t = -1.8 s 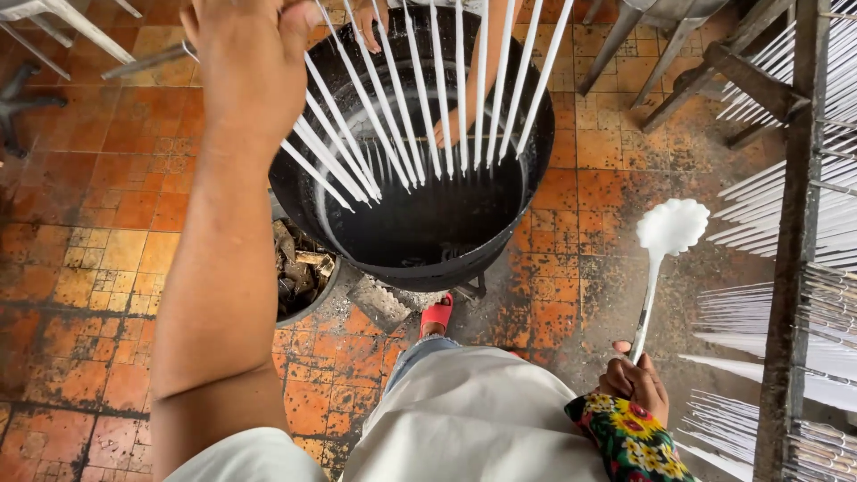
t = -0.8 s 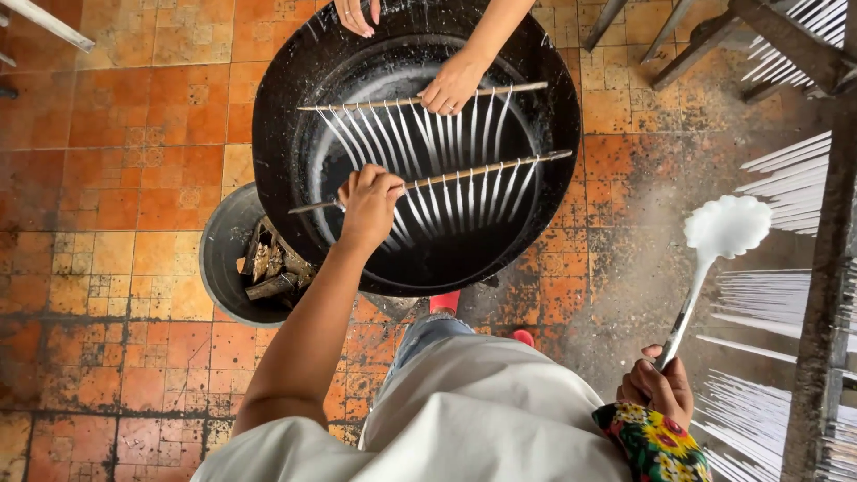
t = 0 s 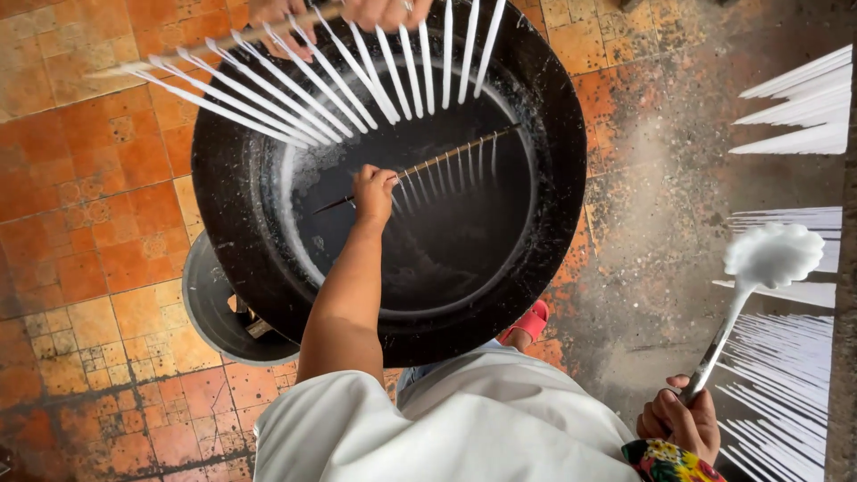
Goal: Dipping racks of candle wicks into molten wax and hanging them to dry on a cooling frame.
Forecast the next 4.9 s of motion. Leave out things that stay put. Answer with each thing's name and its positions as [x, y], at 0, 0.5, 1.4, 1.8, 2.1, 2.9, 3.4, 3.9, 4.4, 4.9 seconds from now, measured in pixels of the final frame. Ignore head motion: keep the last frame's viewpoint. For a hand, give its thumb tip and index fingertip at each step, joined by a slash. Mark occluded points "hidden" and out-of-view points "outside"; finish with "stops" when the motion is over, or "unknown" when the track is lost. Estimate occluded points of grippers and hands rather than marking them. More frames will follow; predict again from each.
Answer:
wax-coated ladle: [742, 293] [740, 302] [790, 283] [830, 259] outside outside hidden hidden hidden hidden
wooden rod with white candles: [422, 171] [423, 162] [422, 170] [413, 172] [419, 209] [460, 322] [435, 444] [401, 458] [406, 310] [434, 229]
left hand: [393, 174]/[396, 175] [395, 168]/[396, 165] [375, 180]/[379, 180] [339, 181]/[332, 171] [301, 214]/[291, 220] [155, 373]/[113, 419] outside/[14, 477] unknown
right hand: [667, 392]/[669, 383] [660, 397]/[663, 389] [697, 381]/[699, 372] [732, 371]/[734, 336] [750, 367]/[762, 317] outside unknown

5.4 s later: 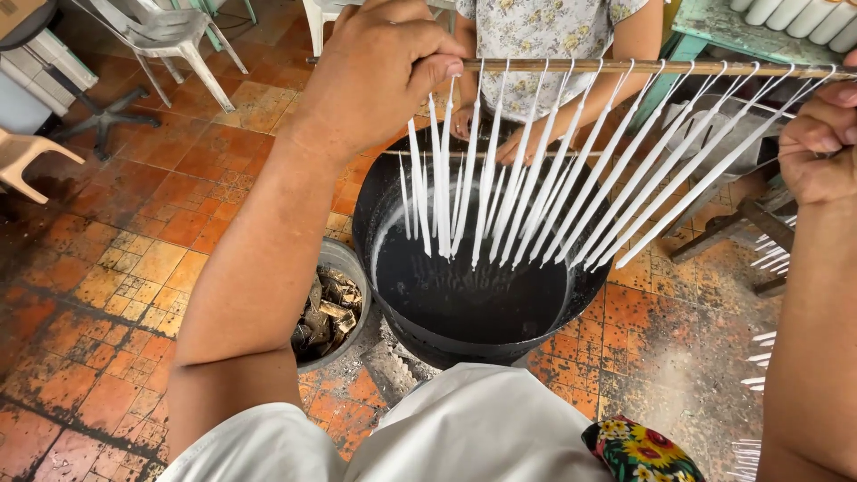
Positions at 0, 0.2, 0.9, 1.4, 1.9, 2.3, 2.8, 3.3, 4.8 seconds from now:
wax-coated ladle: hidden hidden hidden hidden [856, 159] [801, 300] [663, 319] [639, 316] [636, 377]
wooden rod with white candles: [569, 114] [575, 117] [580, 129] [584, 133] [573, 157] [546, 153] [531, 147] [505, 136] hidden
left hand: [454, 61]/[463, 56] [466, 64]/[468, 63] [431, 84]/[426, 86] [500, 100]/[503, 49] [498, 118]/[488, 125] [476, 134]/[476, 134] [461, 131]/[457, 130] [444, 123]/[437, 119] unknown
right hand: outside outside outside outside outside/[840, 162] [751, 379]/[730, 354] [666, 417]/[648, 390] [647, 405]/[632, 379] [586, 448]/[589, 430]

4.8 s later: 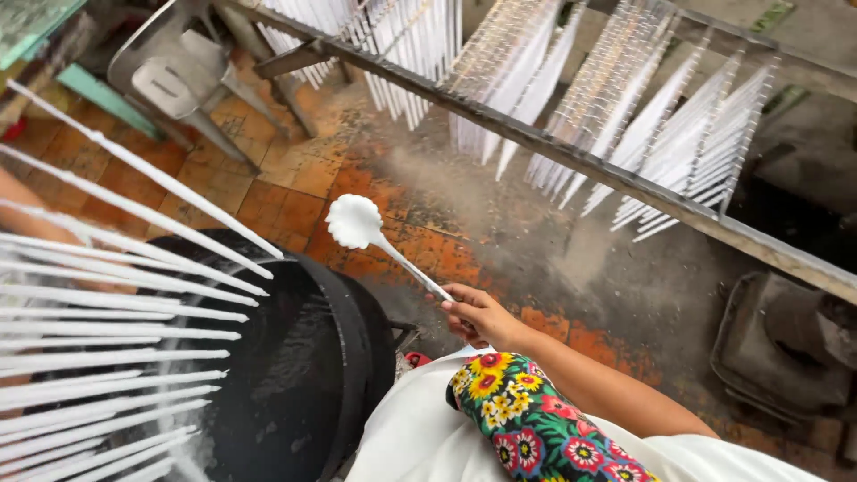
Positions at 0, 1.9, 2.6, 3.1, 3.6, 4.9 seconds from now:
wax-coated ladle: [386, 246] outside outside outside outside outside
wooden rod with white candles: hidden hidden hidden outside outside [530, 68]
right hand: [444, 303]/[431, 293] outside outside outside outside outside

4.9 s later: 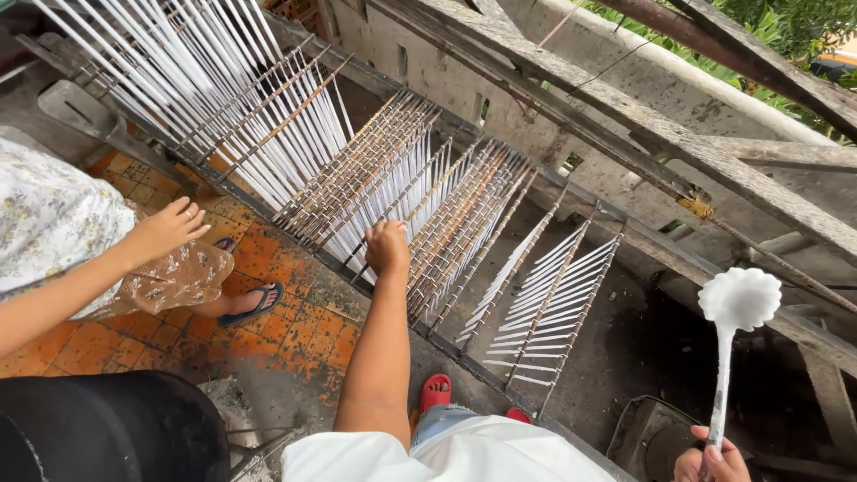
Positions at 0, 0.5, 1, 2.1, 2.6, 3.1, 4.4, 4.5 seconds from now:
wax-coated ladle: [724, 344] [708, 344] [706, 341] [746, 372] [752, 369] [766, 381] [765, 261] [689, 271]
wooden rod with thin white candles: [485, 252] [485, 252] [485, 252] [485, 252] [485, 252] [483, 243] [404, 461] outside
left hand: [403, 230]/[401, 227] [403, 234]/[402, 230] [396, 229]/[396, 241] [489, 316]/[475, 311] [487, 322]/[479, 322] [453, 306]/[445, 296] outside outside
right hand: [711, 447]/[694, 425] [700, 451]/[683, 427] [697, 451]/[682, 430] [739, 477]/[715, 456] [752, 477]/[728, 455] outside/[741, 468] [791, 369]/[754, 367] [728, 363]/[690, 363]

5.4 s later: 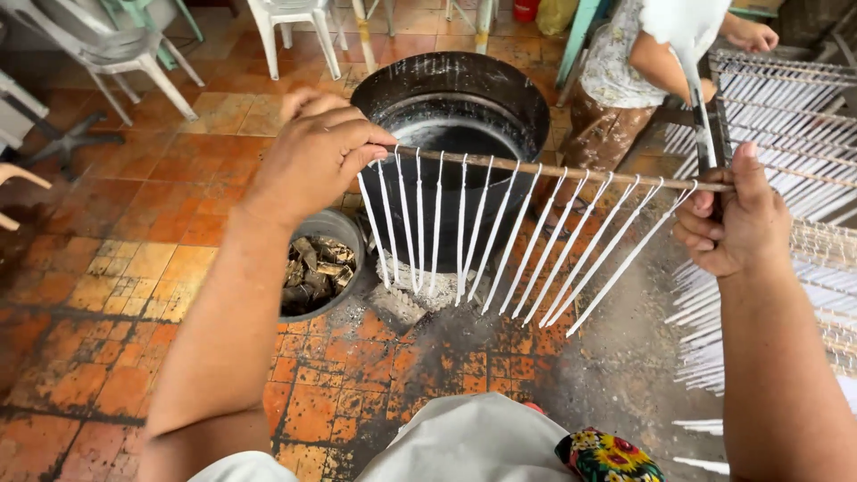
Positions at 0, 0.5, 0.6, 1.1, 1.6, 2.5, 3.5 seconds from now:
wax-coated ladle: [694, 80] [676, 46] [675, 42] [679, 31] outside outside outside
wooden rod with thin white candles: [502, 194] [513, 184] [516, 178] [526, 172] [534, 127] [517, 107] outside
left hand: [385, 158]/[393, 146] [466, 190]/[458, 193] [468, 208]/[456, 216] [487, 255]/[480, 260] [482, 322]/[479, 328] [452, 106]/[441, 107] outside
right hand: [749, 146]/[715, 202] [723, 116]/[694, 161] [722, 109]/[694, 155] [734, 84]/[707, 131] [785, 40]/[759, 100] outside/[707, 44] outside

